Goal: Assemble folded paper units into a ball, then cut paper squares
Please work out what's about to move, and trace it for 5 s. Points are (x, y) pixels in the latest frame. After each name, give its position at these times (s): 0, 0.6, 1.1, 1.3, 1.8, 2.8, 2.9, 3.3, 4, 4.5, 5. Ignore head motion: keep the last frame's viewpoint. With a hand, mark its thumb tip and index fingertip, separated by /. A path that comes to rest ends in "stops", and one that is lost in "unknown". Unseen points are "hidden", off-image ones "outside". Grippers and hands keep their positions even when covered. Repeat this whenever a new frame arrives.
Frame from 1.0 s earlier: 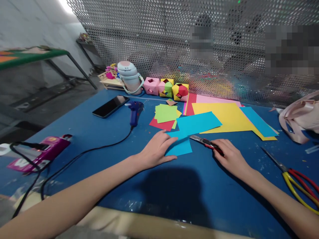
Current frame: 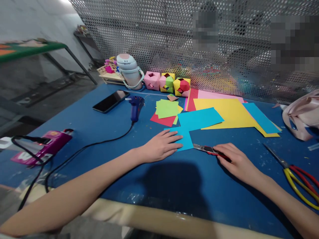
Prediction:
red and black utility knife: (213, 151) (212, 151) (212, 152) (212, 153) (211, 154) (206, 157) (206, 158) (204, 157) (200, 158) (197, 159) (194, 159)
left hand: (175, 150)/(182, 147) (176, 153)/(184, 150) (178, 156)/(184, 151) (175, 152)/(183, 149) (173, 148)/(181, 146) stops
right hand: (219, 156)/(212, 150) (219, 156)/(210, 150) (219, 157)/(210, 151) (219, 158)/(210, 152) (218, 160)/(209, 153) (213, 164)/(205, 156) (213, 165)/(204, 157) (211, 165)/(202, 157) (207, 166)/(198, 158) (205, 166)/(195, 159) (202, 166)/(191, 159)

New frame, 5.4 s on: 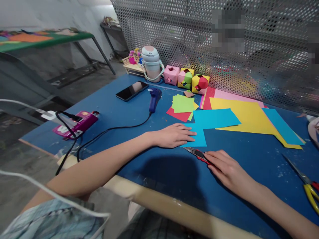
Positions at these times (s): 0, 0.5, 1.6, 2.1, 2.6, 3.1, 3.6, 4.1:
small blue paper square: (193, 135) (192, 135) (193, 129) (191, 102) (189, 110) (186, 108) stops
blue rectangular paper sheet: (216, 119) (216, 119) (216, 119) (214, 119) (212, 120) (221, 116) (226, 116) (196, 123)
left hand: (187, 144)/(195, 144) (187, 144)/(194, 143) (189, 143)/(189, 142) (179, 110)/(180, 113) (185, 121)/(182, 117) (184, 120)/(183, 117) (195, 123)/(196, 112) (195, 128)/(193, 129)
right hand: (212, 166)/(201, 157) (209, 165)/(199, 158) (207, 116)/(204, 119) (225, 119)/(222, 121) (223, 126)/(228, 115) (240, 113)/(239, 109) (250, 104)/(248, 99) (209, 116)/(204, 119)

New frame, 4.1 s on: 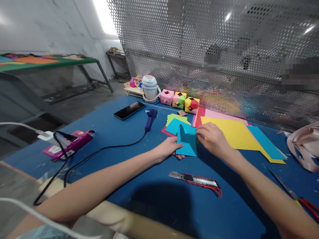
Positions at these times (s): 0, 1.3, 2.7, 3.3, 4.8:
blue rectangular paper sheet: (188, 140) (185, 143) stops
left hand: (187, 145)/(186, 147) (178, 150)/(174, 145) (174, 151)/(176, 148) (176, 156)/(175, 155) (192, 169)/(183, 159)
right hand: (198, 134)/(195, 136) (184, 154)/(185, 155) (195, 155)/(192, 157) (195, 156)/(191, 157) (194, 154)/(189, 154)

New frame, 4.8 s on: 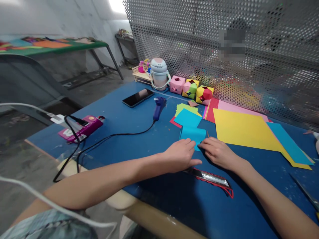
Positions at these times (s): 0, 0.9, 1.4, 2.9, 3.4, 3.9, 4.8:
left hand: (202, 164)/(191, 152) (204, 172)/(194, 156) stops
right hand: (204, 148)/(198, 148) (191, 136)/(184, 138) (199, 124)/(190, 123) (184, 131)/(189, 113) (197, 136)/(195, 127) (198, 139)/(208, 137) (199, 127)/(207, 131)

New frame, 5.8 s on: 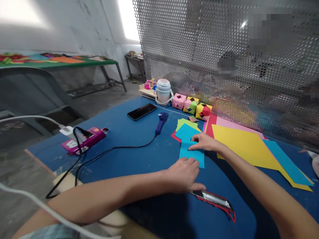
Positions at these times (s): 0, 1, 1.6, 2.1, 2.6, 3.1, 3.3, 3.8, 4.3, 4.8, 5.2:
right hand: (188, 149)/(196, 145) (181, 142)/(188, 144) (181, 141)/(185, 143) (182, 138)/(187, 142) (197, 145)/(201, 146) (186, 142)/(191, 145) (187, 141)/(191, 144) (193, 160)/(187, 146) (181, 157)/(178, 141) (193, 159)/(189, 142) (196, 149)/(194, 143)

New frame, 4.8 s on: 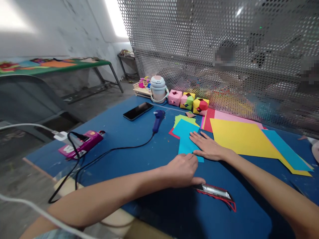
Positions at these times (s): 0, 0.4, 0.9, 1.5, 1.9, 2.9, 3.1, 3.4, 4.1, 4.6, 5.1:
blue rectangular paper sheet: (190, 147) (190, 146) (191, 149) (187, 154) (188, 143) (189, 145) (188, 146) (189, 147) (190, 150) (191, 151) (196, 145)
left hand: (204, 184)/(194, 166) (204, 180)/(193, 167) (189, 138)/(187, 128) (191, 138)/(187, 146) (176, 121)/(178, 126) (180, 148)/(181, 133) (179, 149)/(184, 134) (180, 149)/(186, 135) (180, 149)/(186, 139) (183, 147)/(186, 139) (189, 146)/(189, 141)
right hand: (193, 154)/(188, 138) (195, 144)/(193, 138) (197, 143)/(199, 144) (196, 147)/(198, 154) (201, 142)/(206, 149) (198, 150)/(203, 152) (201, 152)/(199, 145) (202, 152)/(198, 145) (201, 152)/(202, 152) (202, 151)/(206, 154) (208, 147)/(208, 149)

